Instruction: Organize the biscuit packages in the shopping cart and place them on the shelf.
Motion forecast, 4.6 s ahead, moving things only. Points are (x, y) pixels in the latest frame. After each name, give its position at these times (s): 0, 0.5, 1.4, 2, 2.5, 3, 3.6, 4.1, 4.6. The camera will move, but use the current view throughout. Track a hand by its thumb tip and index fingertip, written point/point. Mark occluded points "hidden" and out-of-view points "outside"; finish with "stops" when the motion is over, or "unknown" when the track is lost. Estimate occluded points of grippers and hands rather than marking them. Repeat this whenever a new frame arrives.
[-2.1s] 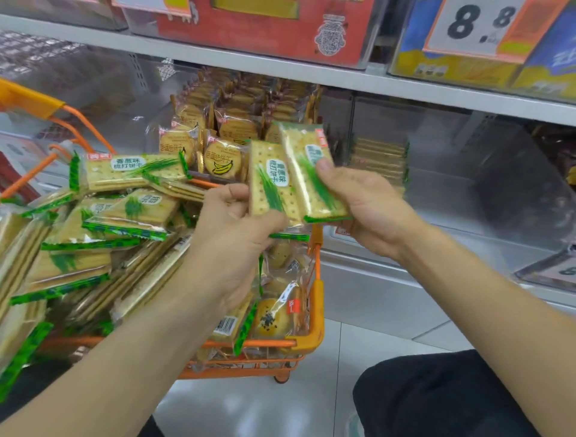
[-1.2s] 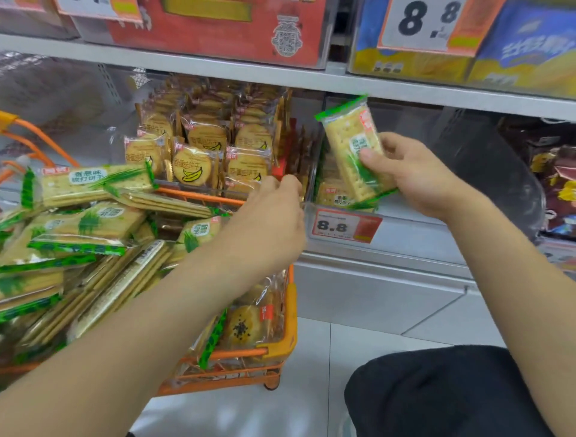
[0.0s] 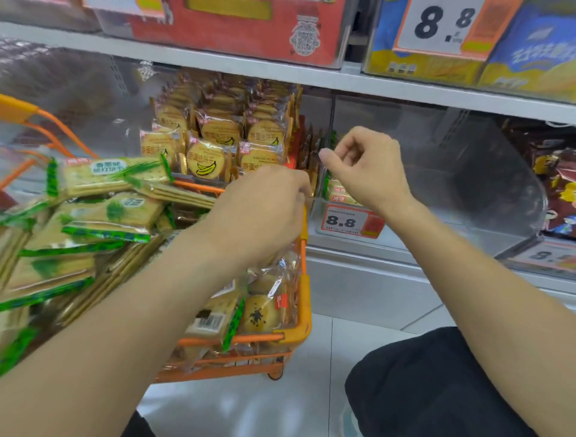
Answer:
green-edged cracker packet: (176, 195) (176, 195) (248, 136) (278, 184) (317, 173) hidden hidden hidden hidden
green-edged cracker packet: (119, 216) (141, 206) (186, 186) (248, 213) (275, 201) (324, 188) (359, 199) (361, 196) (365, 198)
left hand: (299, 191)/(309, 191) (157, 207)/(100, 180) (187, 183)/(165, 157) (243, 179)/(217, 165) (281, 214)/(280, 195) (331, 179)/(323, 171) (336, 164)/(317, 155) (325, 172)/(311, 152) (332, 176)/(322, 163)
right hand: (322, 152)/(337, 164) (195, 208)/(190, 176) (262, 144)/(247, 150) (286, 177)/(273, 183) (321, 166)/(325, 177) (335, 208)/(327, 171) (381, 207)/(365, 189) (379, 203)/(395, 199) (385, 189)/(403, 193)

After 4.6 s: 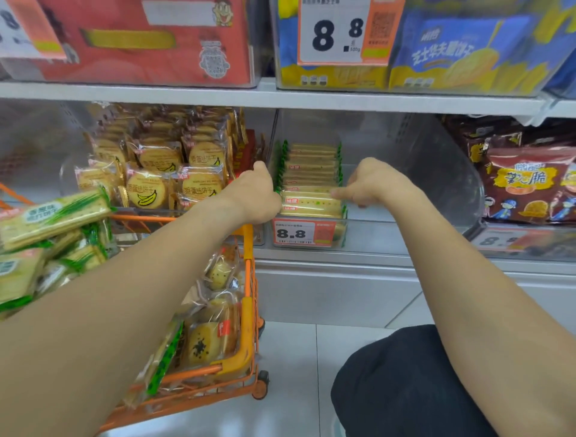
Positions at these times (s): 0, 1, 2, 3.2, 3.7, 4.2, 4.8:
green-edged cracker packet: (52, 218) (75, 212) (222, 180) (368, 168) (364, 163) stops
green-edged cracker packet: hidden outside (197, 198) hidden hidden hidden hidden
left hand: (274, 190)/(264, 178) (50, 269)/outside (189, 149)/(222, 171) (338, 201)/(318, 176) (337, 202)/(318, 177) (337, 202)/(318, 176) (313, 181)/(306, 180)
right hand: (330, 196)/(350, 197) (86, 224)/(49, 181) (200, 207)/(217, 199) (383, 171)/(381, 162) (362, 160)/(394, 151) (379, 150)/(402, 132) (319, 176)/(312, 172)

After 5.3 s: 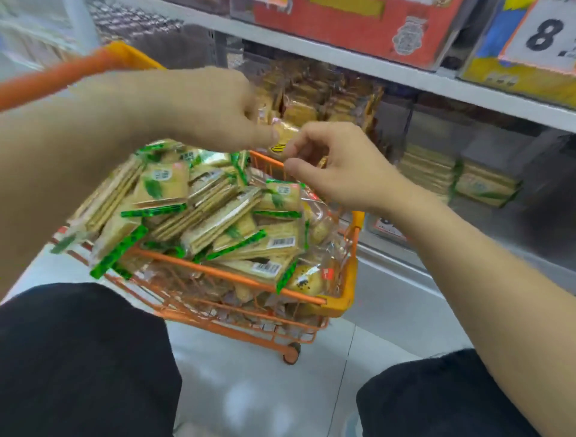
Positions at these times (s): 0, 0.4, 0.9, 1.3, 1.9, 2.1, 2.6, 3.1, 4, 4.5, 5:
green-edged cracker packet: (160, 187) (160, 187) (186, 194) (207, 172) (220, 122) (223, 124) (252, 102) (296, 114) (289, 177) (327, 144) hidden
green-edged cracker packet: hidden hidden hidden (140, 152) (141, 133) (143, 125) (208, 105) (244, 127) (312, 143) (352, 116) (449, 158)
left hand: (285, 131)/(235, 142) (182, 181)/(165, 173) (167, 174)/(169, 156) (166, 160)/(168, 124) (162, 115)/(159, 119) (156, 106)/(151, 107) (203, 79)/(215, 99) (253, 122)/(262, 121) (307, 145)/(312, 135) (349, 91)/(327, 113) (445, 160)/(427, 147)
right hand: (288, 163)/(288, 164) (163, 226)/(163, 162) (191, 219)/(167, 177) (213, 186)/(190, 157) (226, 131)/(219, 104) (224, 139)/(219, 111) (236, 145)/(256, 95) (296, 132)/(321, 106) (324, 118)/(325, 110) (348, 156)/(366, 120) (417, 196)/(437, 161)

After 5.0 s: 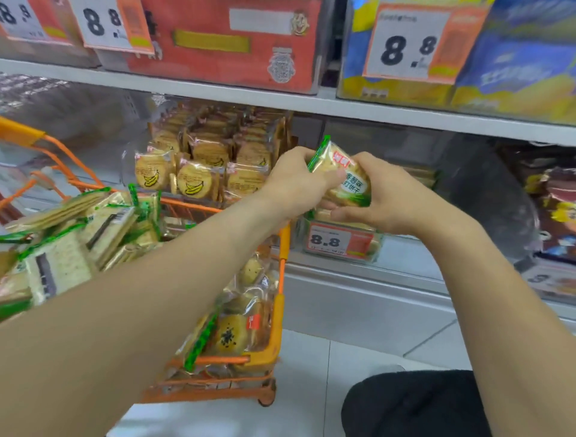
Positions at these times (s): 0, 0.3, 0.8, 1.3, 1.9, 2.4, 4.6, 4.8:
green-edged cracker packet: (342, 176) (402, 195) (404, 202) (404, 193) (402, 192) (411, 191) stops
green-edged cracker packet: hidden hidden hidden hidden hidden hidden (189, 190) (203, 192)
green-edged cracker packet: hidden hidden hidden hidden hidden hidden (159, 216) (168, 202)
left hand: (344, 176)/(328, 165) (395, 184)/(384, 166) (375, 213)/(353, 191) (371, 216)/(349, 195) (370, 214)/(350, 194) (337, 178)/(344, 188) (146, 164)/(177, 173) (185, 182)/(200, 173)
right hand: (327, 216)/(340, 176) (385, 214)/(402, 199) (399, 217)/(410, 194) (398, 202)/(447, 175) (412, 178)/(438, 163) (368, 179)/(361, 168) (206, 211)/(192, 197) (236, 225)/(197, 208)

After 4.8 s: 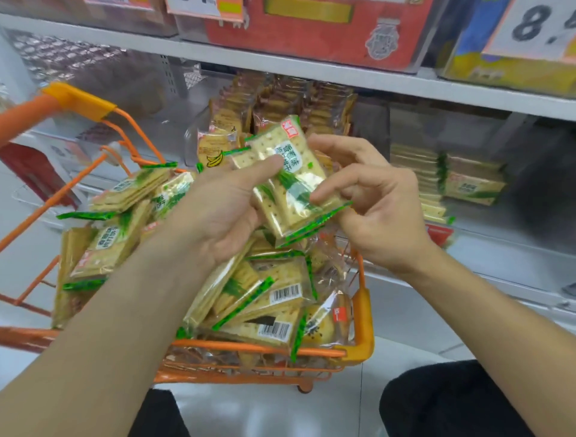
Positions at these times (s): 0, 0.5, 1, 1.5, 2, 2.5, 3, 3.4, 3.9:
green-edged cracker packet: (292, 176) (352, 197) (477, 153) (479, 211) (466, 199) (461, 199) (488, 201) stops
green-edged cracker packet: (256, 185) (315, 156) hidden hidden hidden hidden hidden hidden hidden
left hand: (280, 164)/(289, 155) (353, 163)/(350, 160) (508, 100)/(465, 123) (447, 216)/(432, 190) (445, 215)/(434, 190) (446, 213)/(433, 189) (456, 188)/(438, 181) (304, 170)/(286, 180) (260, 241)/(248, 217)
right hand: (328, 212)/(308, 193) (357, 189)/(340, 167) (450, 168)/(444, 148) (491, 230)/(492, 203) (473, 211)/(497, 162) (472, 201)/(499, 165) (507, 171)/(491, 170) (342, 184)/(349, 181) (265, 232)/(279, 213)

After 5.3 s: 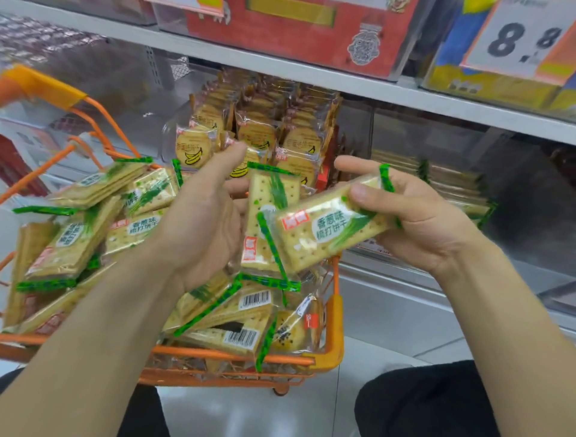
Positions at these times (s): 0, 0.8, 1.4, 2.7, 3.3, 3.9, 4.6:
green-edged cracker packet: (328, 223) (343, 241) (429, 205) (447, 227) (447, 225) (467, 223) (467, 223)
green-edged cracker packet: (268, 216) (356, 204) hidden hidden hidden hidden hidden
left hand: (253, 151)/(294, 186) (344, 239)/(330, 190) (451, 195)/(427, 178) (431, 220)/(412, 195) (431, 219)/(414, 194) (408, 193)/(401, 193) (189, 237)/(177, 211)
right hand: (355, 196)/(333, 168) (352, 253)/(347, 188) (436, 210)/(457, 166) (451, 252)/(482, 200) (446, 240)/(479, 198) (402, 197)/(407, 196) (200, 244)/(201, 228)

